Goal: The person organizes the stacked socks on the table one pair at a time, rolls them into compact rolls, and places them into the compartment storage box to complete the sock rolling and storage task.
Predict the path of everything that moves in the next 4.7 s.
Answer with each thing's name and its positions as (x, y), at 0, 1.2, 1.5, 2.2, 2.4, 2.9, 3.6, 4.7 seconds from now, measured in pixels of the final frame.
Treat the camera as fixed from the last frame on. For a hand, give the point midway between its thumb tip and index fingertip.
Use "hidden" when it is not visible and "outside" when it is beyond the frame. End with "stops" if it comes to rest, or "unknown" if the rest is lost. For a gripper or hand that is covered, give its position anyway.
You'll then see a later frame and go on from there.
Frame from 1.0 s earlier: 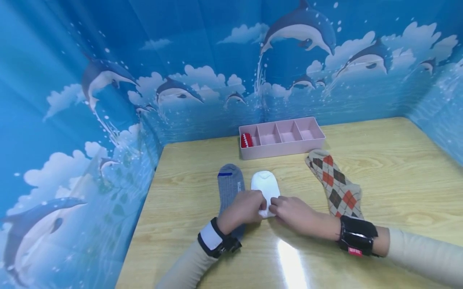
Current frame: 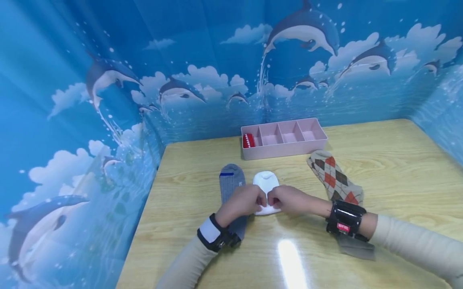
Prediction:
right hand: (273, 206) (277, 210) (278, 208) (281, 211) (281, 211) (280, 210) (279, 210) (284, 200)

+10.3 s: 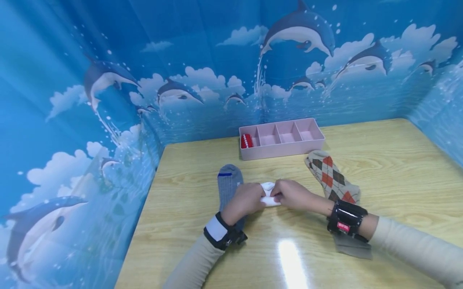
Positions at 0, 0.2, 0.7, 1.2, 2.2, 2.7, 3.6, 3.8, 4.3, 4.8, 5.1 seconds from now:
left hand: (262, 205) (261, 204) (260, 206) (261, 204) (265, 196) (262, 199) (261, 198) (260, 200) stops

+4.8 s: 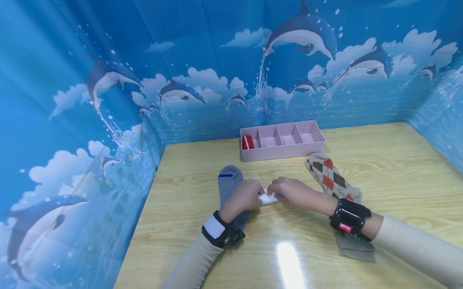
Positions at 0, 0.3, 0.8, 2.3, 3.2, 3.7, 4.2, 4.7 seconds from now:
white pair of socks: (268, 197) (268, 198) (267, 197) (277, 205) (274, 202) (274, 200) (278, 206) (287, 205)
left hand: (259, 203) (258, 203) (261, 202) (269, 205) (267, 203) (266, 201) (268, 203) (284, 192)
right hand: (271, 197) (272, 198) (270, 196) (277, 203) (275, 204) (275, 201) (272, 204) (280, 201)

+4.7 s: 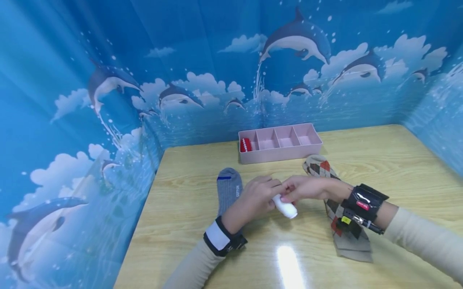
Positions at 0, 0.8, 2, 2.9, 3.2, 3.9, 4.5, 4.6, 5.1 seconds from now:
white pair of socks: (284, 206) (277, 135) (266, 138) (263, 143) stops
gray pair of socks with blue stripe: (229, 198) (229, 198) (229, 198) (229, 198) (229, 198) (229, 198) (232, 223) (232, 222) (250, 215)
left hand: (281, 193) (249, 134) (239, 141) (239, 142) (239, 142) (238, 174) (221, 233) (223, 237) (245, 239)
right hand: (278, 202) (274, 134) (266, 140) (265, 146) (269, 142) (257, 179) (239, 237) (242, 240) (257, 240)

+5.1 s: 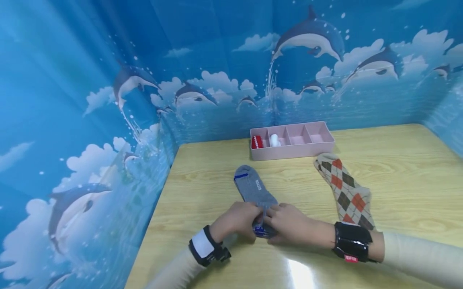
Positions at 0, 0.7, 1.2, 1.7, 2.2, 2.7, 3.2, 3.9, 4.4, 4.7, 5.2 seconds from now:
gray pair of socks with blue stripe: (258, 197) (258, 199) (257, 197) (260, 197) (259, 196) (259, 196) (258, 193) (254, 190) stops
left hand: (254, 231) (259, 231) (259, 225) (257, 221) (257, 226) (254, 218) (257, 213) (255, 211) (251, 211) (254, 211) (254, 214)
right hand: (265, 232) (267, 231) (266, 225) (267, 226) (269, 223) (266, 215) (267, 217) (267, 213) (264, 208) (267, 214) (265, 207)

